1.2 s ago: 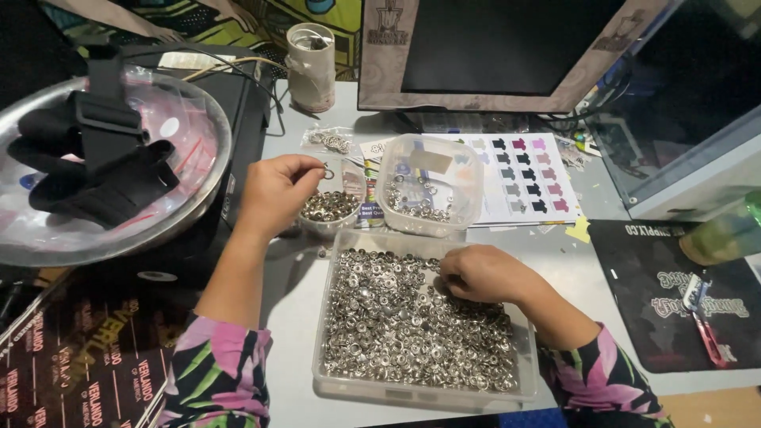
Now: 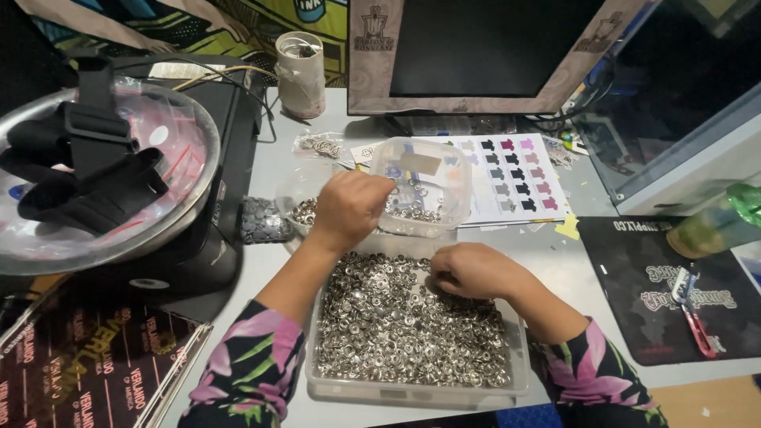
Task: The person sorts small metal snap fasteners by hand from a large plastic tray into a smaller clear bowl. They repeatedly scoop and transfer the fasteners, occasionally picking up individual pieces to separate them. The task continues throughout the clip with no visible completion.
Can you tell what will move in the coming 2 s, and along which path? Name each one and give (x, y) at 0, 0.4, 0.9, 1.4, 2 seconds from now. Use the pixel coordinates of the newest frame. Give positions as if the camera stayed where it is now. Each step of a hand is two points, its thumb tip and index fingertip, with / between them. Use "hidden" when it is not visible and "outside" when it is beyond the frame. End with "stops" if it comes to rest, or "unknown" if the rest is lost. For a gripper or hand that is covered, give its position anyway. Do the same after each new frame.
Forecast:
small metal snap fastener: hidden (426, 266) (433, 244) (461, 201) hidden
left hand: (387, 189)/(394, 192) (422, 258)/(418, 259) (423, 247)/(421, 251) (405, 270)/(408, 267) (399, 283)/(399, 275)
right hand: (444, 285)/(440, 280) (434, 283)/(434, 286) (439, 247)/(441, 250) (468, 209)/(462, 204) (440, 307)/(428, 303)

